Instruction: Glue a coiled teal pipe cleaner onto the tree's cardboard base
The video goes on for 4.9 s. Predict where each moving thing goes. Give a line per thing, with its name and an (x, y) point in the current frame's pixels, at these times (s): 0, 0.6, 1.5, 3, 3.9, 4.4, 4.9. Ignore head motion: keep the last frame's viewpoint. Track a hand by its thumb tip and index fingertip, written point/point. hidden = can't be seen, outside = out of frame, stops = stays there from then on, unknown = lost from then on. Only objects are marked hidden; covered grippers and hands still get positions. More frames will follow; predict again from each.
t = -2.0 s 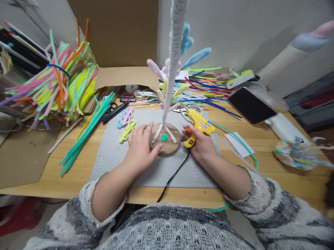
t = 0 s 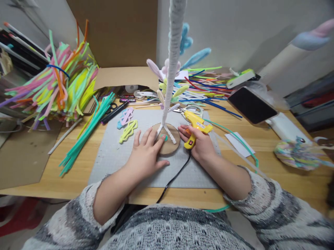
left hand: (167, 162)/(165, 138) (162, 131)/(160, 123) (162, 139)/(162, 130) (160, 134)/(159, 126) (163, 131)/(160, 124) (164, 139)/(166, 137) (164, 148)/(166, 142)

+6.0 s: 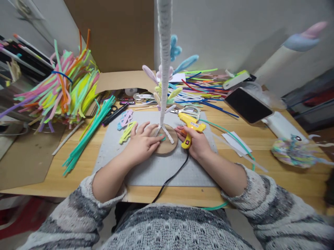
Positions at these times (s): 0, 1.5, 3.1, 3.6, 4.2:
yellow hot glue gun: (192, 124) (199, 123) (244, 112) (228, 115) (273, 137)
long teal pipe cleaner: (238, 140) (238, 140) (258, 159) (257, 167) (255, 178)
left hand: (158, 142)/(165, 139) (152, 144)/(161, 140) (200, 123)/(204, 123) unknown
right hand: (183, 126)/(183, 125) (189, 125)/(190, 125) (217, 120)/(213, 122) (203, 125)/(201, 124) (252, 144)/(240, 139)

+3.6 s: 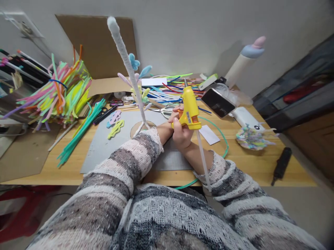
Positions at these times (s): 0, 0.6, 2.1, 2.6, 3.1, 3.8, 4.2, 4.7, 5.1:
yellow hot glue gun: (190, 110) (195, 118) hidden hidden (314, 177) (154, 133) (149, 145) (149, 146) (146, 143)
long teal pipe cleaner: (215, 150) (210, 158) (172, 164) (128, 197) outside (97, 142) (102, 143) stops
right hand: (172, 119)/(172, 118) (184, 124)/(181, 122) unknown

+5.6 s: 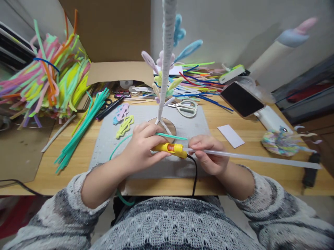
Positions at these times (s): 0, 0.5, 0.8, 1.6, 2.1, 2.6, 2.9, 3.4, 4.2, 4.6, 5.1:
yellow hot glue gun: (171, 149) (171, 149) (170, 147) (196, 124) (236, 102) (186, 134) (185, 135) (186, 135) (184, 136) (183, 136) (182, 137)
long teal pipe cleaner: (114, 150) (113, 151) (114, 149) (104, 144) (103, 146) (102, 147) (102, 148) stops
left hand: (170, 152)/(168, 144) (170, 152)/(169, 144) (170, 151)/(167, 143) (138, 118)/(138, 119) (137, 117)/(138, 118) (140, 123)/(140, 122) (139, 122)/(137, 119) (139, 123)/(139, 120) stops
right hand: (195, 154)/(193, 149) (193, 155)/(192, 149) (184, 164)/(184, 142) (188, 131)/(185, 133) (221, 110)/(219, 107) (178, 139)/(189, 142) (177, 139)/(190, 143) (178, 139)/(189, 142) (175, 140)/(186, 143) (174, 141)/(184, 144) (173, 141)/(183, 144)

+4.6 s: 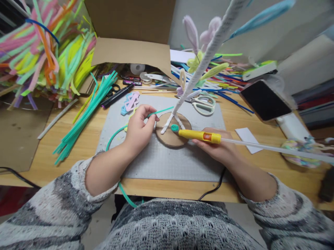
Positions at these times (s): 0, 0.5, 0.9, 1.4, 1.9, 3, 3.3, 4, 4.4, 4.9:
yellow hot glue gun: (201, 136) (200, 136) (198, 137) (201, 135) (195, 136) (202, 134) (205, 137) (223, 129) (219, 131) (220, 131)
long teal pipe cleaner: (109, 144) (109, 144) (109, 144) (109, 144) (108, 144) (109, 143) (109, 143) (111, 142) (112, 142) (112, 138)
left hand: (155, 116)/(156, 113) (155, 117)/(156, 113) (155, 117)/(156, 113) (155, 117)/(156, 113) (156, 117)/(157, 113) (156, 117)/(156, 113) (156, 117)/(156, 113) (163, 122)/(163, 123) (166, 130)/(165, 130) (167, 135)/(165, 137)
right hand: (191, 140)/(201, 144) (191, 141)/(200, 144) (188, 142)/(196, 144) (191, 141)/(195, 140) (187, 143)/(191, 139) (193, 138)/(198, 138) (196, 143)/(202, 144) (224, 128)/(220, 140) (218, 129)/(234, 143) (188, 138)/(181, 135)

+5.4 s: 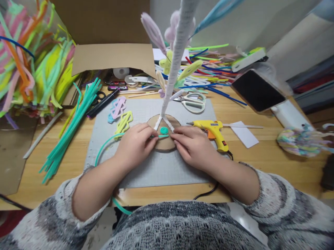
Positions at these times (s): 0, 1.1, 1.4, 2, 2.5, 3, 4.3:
long teal pipe cleaner: (100, 151) (99, 151) (99, 151) (99, 151) (99, 152) (95, 169) (58, 102)
left hand: (156, 138)/(156, 139) (155, 139)/(153, 141) (156, 139)/(153, 142) (155, 140)/(153, 141) (155, 138)/(155, 138) (146, 147)/(148, 145) outside
right hand: (176, 142)/(169, 137) (175, 144)/(168, 138) (175, 144)/(168, 137) (174, 144)/(165, 135) (173, 146)/(165, 136) (173, 145)/(163, 138) (174, 146)/(163, 140)

